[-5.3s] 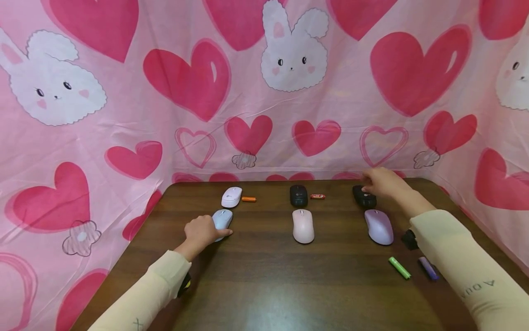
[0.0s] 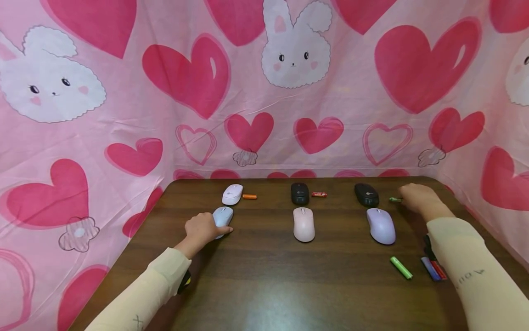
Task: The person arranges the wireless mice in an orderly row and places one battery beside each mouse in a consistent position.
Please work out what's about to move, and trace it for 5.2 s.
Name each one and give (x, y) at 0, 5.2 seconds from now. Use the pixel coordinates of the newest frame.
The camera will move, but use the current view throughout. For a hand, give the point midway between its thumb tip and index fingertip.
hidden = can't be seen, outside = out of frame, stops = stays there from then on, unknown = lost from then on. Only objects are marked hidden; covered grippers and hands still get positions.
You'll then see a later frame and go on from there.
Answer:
red battery with white tip: (439, 269) (419, 234)
right hand: (408, 203) (426, 243)

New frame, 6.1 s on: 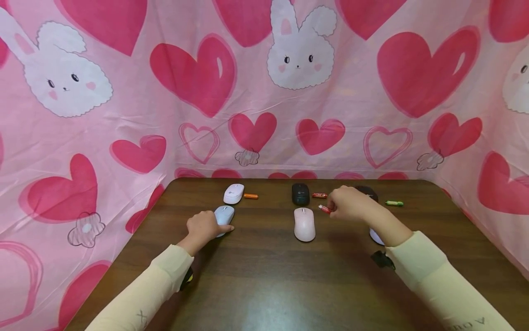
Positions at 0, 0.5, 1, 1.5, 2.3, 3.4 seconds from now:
red battery with white tip: (326, 210) (284, 212) (256, 223) (249, 226) stops
right hand: (334, 216) (292, 218) (262, 226) (254, 228) (252, 228) (260, 223)

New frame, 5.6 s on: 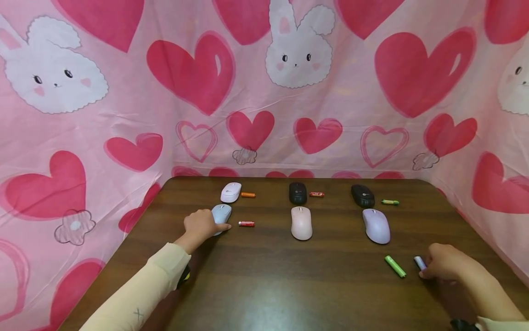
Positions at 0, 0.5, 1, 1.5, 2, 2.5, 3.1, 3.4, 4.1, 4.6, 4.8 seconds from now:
blue and white battery: (420, 262) (414, 252) (409, 241) (364, 221) (335, 224) (331, 228) stops

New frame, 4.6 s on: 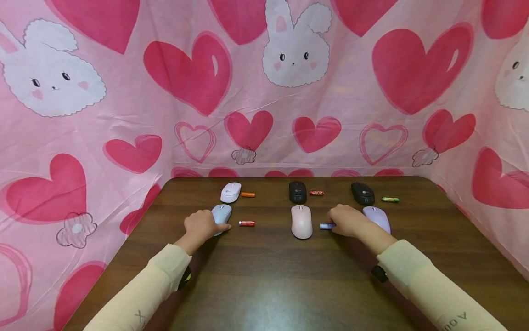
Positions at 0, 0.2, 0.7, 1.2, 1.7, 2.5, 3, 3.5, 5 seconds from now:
bright green battery: (396, 263) (396, 263) (396, 263) (396, 263) (396, 263) (393, 262) (393, 262) (393, 262) (408, 235)
right hand: (334, 231) (334, 232) (340, 230) (369, 235) (399, 255) (402, 272) (404, 273) (404, 273) (419, 241)

